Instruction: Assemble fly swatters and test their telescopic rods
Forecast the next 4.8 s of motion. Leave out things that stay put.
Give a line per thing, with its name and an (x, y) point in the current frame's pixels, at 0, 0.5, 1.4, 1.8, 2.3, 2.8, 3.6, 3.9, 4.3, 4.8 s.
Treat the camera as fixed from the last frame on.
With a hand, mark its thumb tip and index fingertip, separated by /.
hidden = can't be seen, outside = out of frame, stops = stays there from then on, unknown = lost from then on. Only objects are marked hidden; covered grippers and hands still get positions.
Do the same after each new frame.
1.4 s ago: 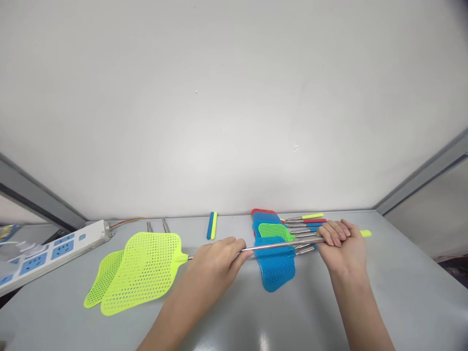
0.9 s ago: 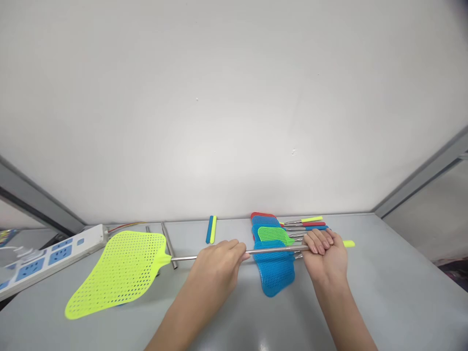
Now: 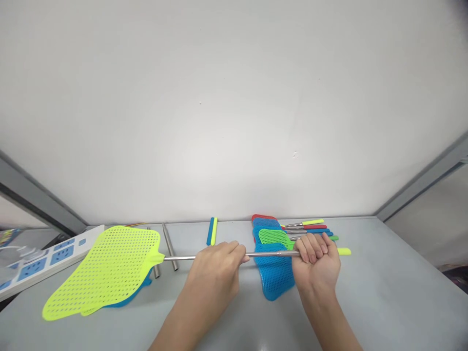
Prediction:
yellow-green fly swatter with telescopic handle: (143, 261) (151, 269) (160, 267) (162, 269) (172, 267) (171, 265) (174, 277) (186, 285) (204, 267) (225, 243)
left hand: (239, 255)/(236, 272) (243, 261)/(245, 276) (252, 264)/(252, 280) (259, 266)/(253, 280) (252, 260)/(251, 272) (253, 265)/(257, 275) (259, 271)/(262, 283) (270, 268)/(279, 263) (260, 261)/(268, 258) (236, 248)/(242, 239)
right hand: (322, 234)/(326, 253) (315, 237)/(313, 257) (308, 242)/(307, 264) (312, 241)/(308, 263) (318, 233)/(316, 254) (319, 240)/(316, 261) (315, 241)/(311, 263) (318, 232)/(314, 252) (320, 231)/(324, 248) (339, 232)/(345, 248)

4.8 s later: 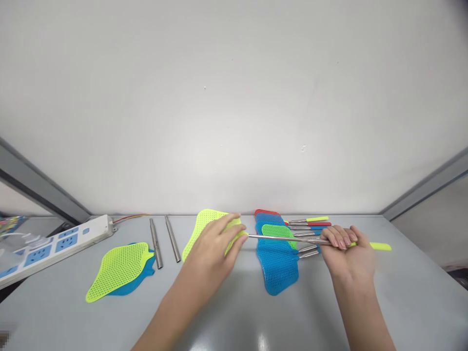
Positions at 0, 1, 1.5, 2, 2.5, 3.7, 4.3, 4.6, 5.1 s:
yellow-green fly swatter with telescopic handle: (230, 235) (217, 254) (215, 252) (216, 253) (222, 253) (230, 254) (231, 252) stops
left hand: (243, 239)/(249, 231) (196, 214)/(198, 223) (187, 212)/(194, 211) (191, 210)/(198, 210) (198, 208)/(204, 209) (209, 216)/(211, 217) (215, 220)/(206, 226) (215, 219)/(208, 228) (216, 218)/(211, 228)
right hand: (350, 227)/(357, 244) (337, 226)/(346, 240) (345, 210)/(352, 224) (334, 211)/(341, 227) (324, 212)/(330, 228) (325, 212)/(329, 229) (321, 213)/(327, 231) stops

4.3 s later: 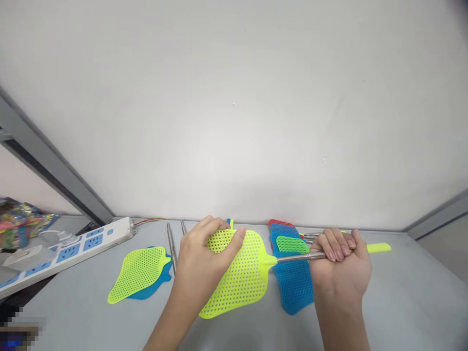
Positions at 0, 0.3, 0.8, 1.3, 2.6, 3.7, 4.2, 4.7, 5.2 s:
yellow-green fly swatter with telescopic handle: (256, 265) (257, 266) (259, 266) (261, 267) (270, 269) (266, 268) (268, 259) (271, 251) (269, 251)
left hand: (241, 231)/(231, 237) (241, 230)/(233, 238) (242, 230)/(235, 238) (245, 230)/(238, 239) (251, 232)/(243, 245) (267, 260)/(261, 242) (274, 299)/(264, 230) (247, 289)/(245, 223) (252, 286)/(248, 220)
right hand: (348, 230)/(354, 249) (346, 230)/(352, 250) (348, 231)/(354, 250) (342, 229)/(346, 248) (349, 230)/(339, 248) (341, 222)/(329, 239) (337, 220)/(330, 238) unknown

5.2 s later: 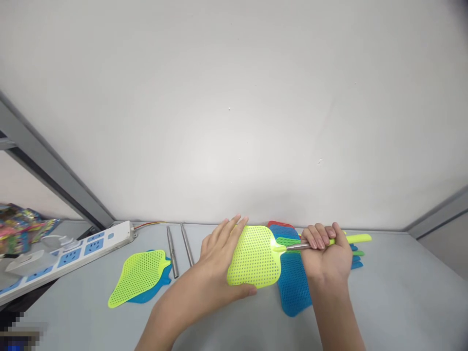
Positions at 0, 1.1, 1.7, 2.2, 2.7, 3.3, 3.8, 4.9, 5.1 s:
yellow-green fly swatter with telescopic handle: (269, 252) (259, 254) (260, 255) (269, 253) (284, 252) (294, 273) (310, 271) (308, 274) (308, 274)
left hand: (253, 287)/(247, 222) (250, 282)/(257, 228) (247, 282)/(255, 228) (240, 281)/(251, 229) (277, 280)/(262, 233) (296, 299)/(276, 251) (307, 324)/(283, 261) (155, 291)/(159, 276) (147, 289)/(152, 278)
right hand: (330, 223)/(333, 238) (328, 223)/(322, 240) (327, 223)/(324, 240) (331, 225)/(335, 240) (337, 231)/(339, 244) (338, 270)/(339, 274) (350, 276)/(346, 274) (304, 310)/(299, 302) (304, 310)/(299, 304)

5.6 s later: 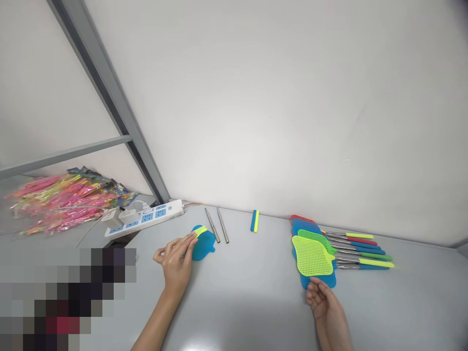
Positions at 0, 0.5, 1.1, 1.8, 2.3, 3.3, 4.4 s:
yellow-green mesh swatter head: (189, 241) (186, 251) (210, 289) (212, 292) (231, 286) (231, 277) (232, 279)
silver telescopic rod: (222, 225) (222, 225) (222, 223) (246, 242) (277, 297) (302, 290) (303, 270)
left hand: (194, 242)/(198, 237) (186, 248)/(190, 246) (202, 258)/(202, 271) (212, 259)/(209, 274) (234, 250)/(230, 264) (235, 242)/(235, 256) (237, 244)/(236, 258)
right hand: (320, 283)/(315, 280) (257, 265)/(253, 250) (237, 234)/(237, 225) (266, 257)/(260, 253) (301, 297)/(296, 291) (328, 295)/(322, 296) (326, 274)/(321, 272)

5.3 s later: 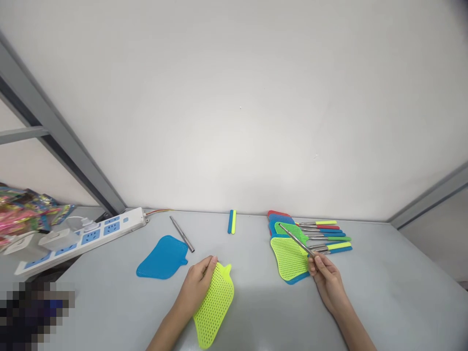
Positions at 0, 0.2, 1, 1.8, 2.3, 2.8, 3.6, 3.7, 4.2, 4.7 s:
yellow-green mesh swatter head: (214, 302) (217, 298) (229, 253) (227, 255) (222, 270) (225, 275) (255, 282) (256, 281) (263, 247) (263, 237)
silver telescopic rod: (298, 242) (298, 241) (292, 206) (290, 208) (290, 219) (295, 229) (313, 227) (315, 226) (333, 222) (334, 220)
left hand: (218, 260)/(214, 277) (221, 256)/(215, 272) (236, 217)/(228, 232) (235, 218)/(227, 233) (239, 231)/(228, 243) (247, 233)/(233, 247) (270, 234)/(259, 251) (271, 236)/(260, 251) (259, 223)/(254, 219) (269, 224)/(272, 220)
right hand: (317, 258)/(312, 253) (317, 253)/(313, 249) (326, 196)/(314, 197) (323, 199)/(311, 200) (322, 200)/(309, 207) (326, 209)/(311, 217) (345, 208)/(324, 217) (347, 207)/(326, 217) (373, 217)/(345, 216) (373, 209)/(353, 218)

